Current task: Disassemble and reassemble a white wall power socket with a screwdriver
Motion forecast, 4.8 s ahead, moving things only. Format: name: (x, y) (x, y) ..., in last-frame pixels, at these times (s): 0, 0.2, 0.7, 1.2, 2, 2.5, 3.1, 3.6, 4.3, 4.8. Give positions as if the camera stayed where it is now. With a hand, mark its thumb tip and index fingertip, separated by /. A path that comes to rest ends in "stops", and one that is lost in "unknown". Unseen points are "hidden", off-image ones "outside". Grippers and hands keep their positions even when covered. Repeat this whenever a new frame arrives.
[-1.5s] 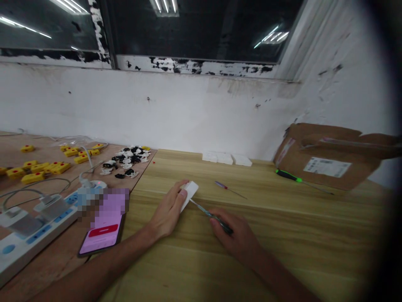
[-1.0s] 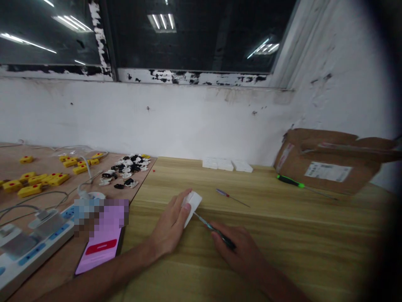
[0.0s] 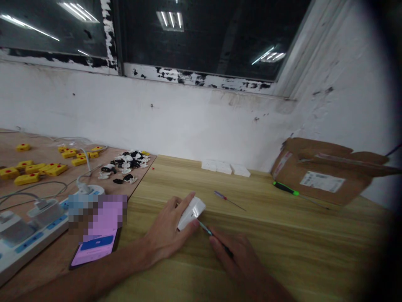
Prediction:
white socket faceplate: (193, 212) (193, 211) (195, 213) (193, 208) (193, 211) (194, 215) (194, 215) (184, 200) (167, 200) (185, 198)
white socket base with terminals: hidden hidden hidden (199, 212) (199, 223) (199, 231) (196, 233) stops
teal screwdriver with dark handle: (215, 237) (214, 237) (220, 240) (217, 238) (213, 245) (213, 246) (209, 250) (222, 245) (223, 224) (223, 225)
left hand: (196, 220)/(194, 194) (195, 216)/(194, 192) (196, 219)/(195, 194) (192, 214)/(189, 190) (194, 222)/(192, 195) (195, 223)/(194, 200) (194, 219)/(196, 203) (181, 203)/(182, 192) (174, 208)/(182, 199) (131, 146)/(124, 109)
right hand: (214, 240)/(203, 232) (213, 239)/(202, 232) (216, 238)/(206, 234) (214, 237)/(204, 230) (208, 241)/(207, 251) (209, 243)/(209, 254) (207, 248)/(208, 260) (216, 244)/(212, 246) (220, 221)/(217, 230) (220, 225)/(214, 230)

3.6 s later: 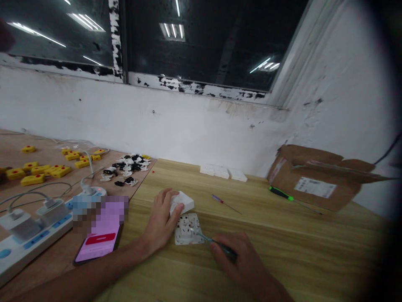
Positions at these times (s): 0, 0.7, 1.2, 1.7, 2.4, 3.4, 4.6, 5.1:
white socket faceplate: (182, 202) (166, 202) (183, 200) (183, 200) (183, 200) (183, 200) (193, 209) (192, 212)
white socket base with terminals: (189, 230) (189, 230) (189, 230) (189, 230) (189, 230) (196, 233) (191, 244) (192, 241)
teal screwdriver with dark handle: (217, 245) (218, 225) (219, 226) (219, 224) (221, 205) (214, 215) (205, 233) (205, 231)
left hand: (179, 204)/(180, 194) (173, 210)/(180, 201) (138, 151)/(132, 119) unknown
right hand: (212, 244)/(208, 246) (216, 222)/(213, 231) (215, 225)/(210, 231) (215, 221)/(210, 223) (223, 201)/(216, 202) (218, 209)/(212, 212) (206, 218)/(202, 231) unknown

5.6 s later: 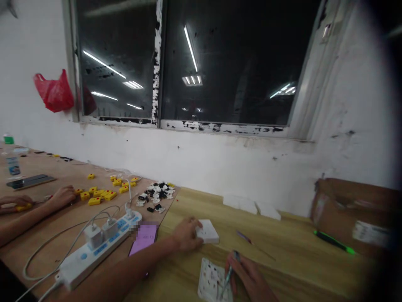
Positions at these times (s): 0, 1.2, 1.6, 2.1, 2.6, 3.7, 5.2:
white socket base with terminals: (215, 282) (215, 292) stops
teal screwdriver with dark handle: (229, 273) (213, 248) (225, 259) (226, 256) (243, 248) (223, 244) (223, 244)
thin screwdriver with purple and red handle: (250, 241) (250, 241) (250, 241) (250, 241) hidden (233, 251) (231, 257)
left hand: (201, 246)/(202, 230) outside/(219, 272) outside/(218, 278) outside/(219, 277) stops
right hand: (229, 260)/(226, 279) (216, 260)/(219, 269) (226, 267)/(224, 276) (218, 262)/(224, 269) (240, 254)/(235, 249) (234, 248)/(235, 246) (229, 253)/(226, 260)

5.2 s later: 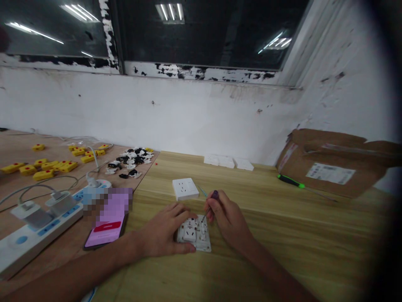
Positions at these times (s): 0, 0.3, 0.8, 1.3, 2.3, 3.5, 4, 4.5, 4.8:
left hand: (194, 253)/(200, 219) (195, 254)/(200, 219) (194, 254)/(199, 219) (194, 254)/(200, 219) (194, 254)/(200, 219) (194, 253)/(199, 219) (194, 252)/(199, 218) (191, 223)/(190, 198) (186, 198)/(187, 176)
right hand: (210, 199)/(207, 205) (209, 200)/(203, 199) (211, 201)/(207, 189) (213, 203)/(206, 189) (207, 204)/(214, 199) (210, 204)/(210, 205) (210, 204)/(206, 191) (228, 188)/(225, 188) (221, 198)/(218, 197)

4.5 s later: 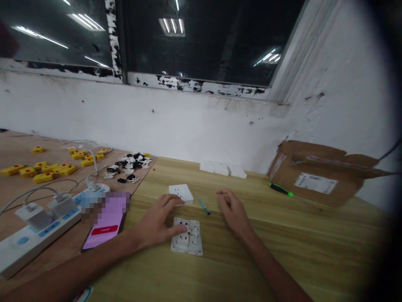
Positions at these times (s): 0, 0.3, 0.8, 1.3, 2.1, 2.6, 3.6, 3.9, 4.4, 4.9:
white socket faceplate: (181, 194) (181, 195) (190, 236) (189, 237) (186, 228) (187, 226) (187, 223) (187, 224) (187, 224) (187, 221)
left hand: (184, 229)/(185, 204) (180, 204)/(183, 183) (180, 254)/(190, 227) (182, 256)/(191, 230) (183, 247)/(191, 222) (184, 246)/(191, 217) (184, 248)/(187, 223) (185, 248)/(186, 223) (186, 250)/(187, 224) (183, 245)/(184, 220)
right hand: (220, 196)/(218, 195) (214, 205)/(211, 204) (213, 204)/(210, 203) (212, 204)/(209, 203) (192, 243)/(187, 218) (194, 241)/(189, 216) (196, 239)/(191, 220) (196, 237)/(191, 220) (196, 238)/(192, 221) (194, 235)/(190, 216)

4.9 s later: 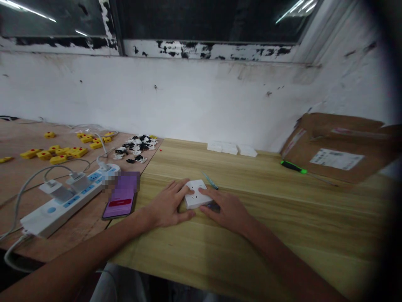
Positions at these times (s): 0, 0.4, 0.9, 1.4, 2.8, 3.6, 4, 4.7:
white socket faceplate: (197, 194) (196, 239) (202, 264) (202, 254) (199, 151) (198, 144) stops
teal screwdriver with dark handle: (212, 183) (212, 183) (212, 183) (212, 183) (212, 183) (212, 183) (212, 183) (208, 190)
thin screwdriver with purple and red handle: (215, 206) (220, 217) (231, 238) (252, 279) hidden (273, 186) (258, 183) (233, 178)
white wall socket: (247, 151) (247, 151) (247, 151) (247, 151) (247, 151) (256, 155) (265, 179) (191, 208)
left hand: (193, 214)/(194, 193) (188, 300)/(194, 244) (182, 284)/(195, 262) (200, 260)/(197, 254) (192, 152)/(201, 146) (256, 161)/(258, 154) (263, 188)/(264, 173) (193, 225)/(206, 204)
right hand: (204, 206)/(199, 190) (205, 288)/(202, 236) (216, 281)/(211, 250) (220, 269)/(212, 250) (237, 170)/(238, 169) (252, 169)/(251, 171) (289, 205)/(281, 203) (208, 183)/(212, 181)

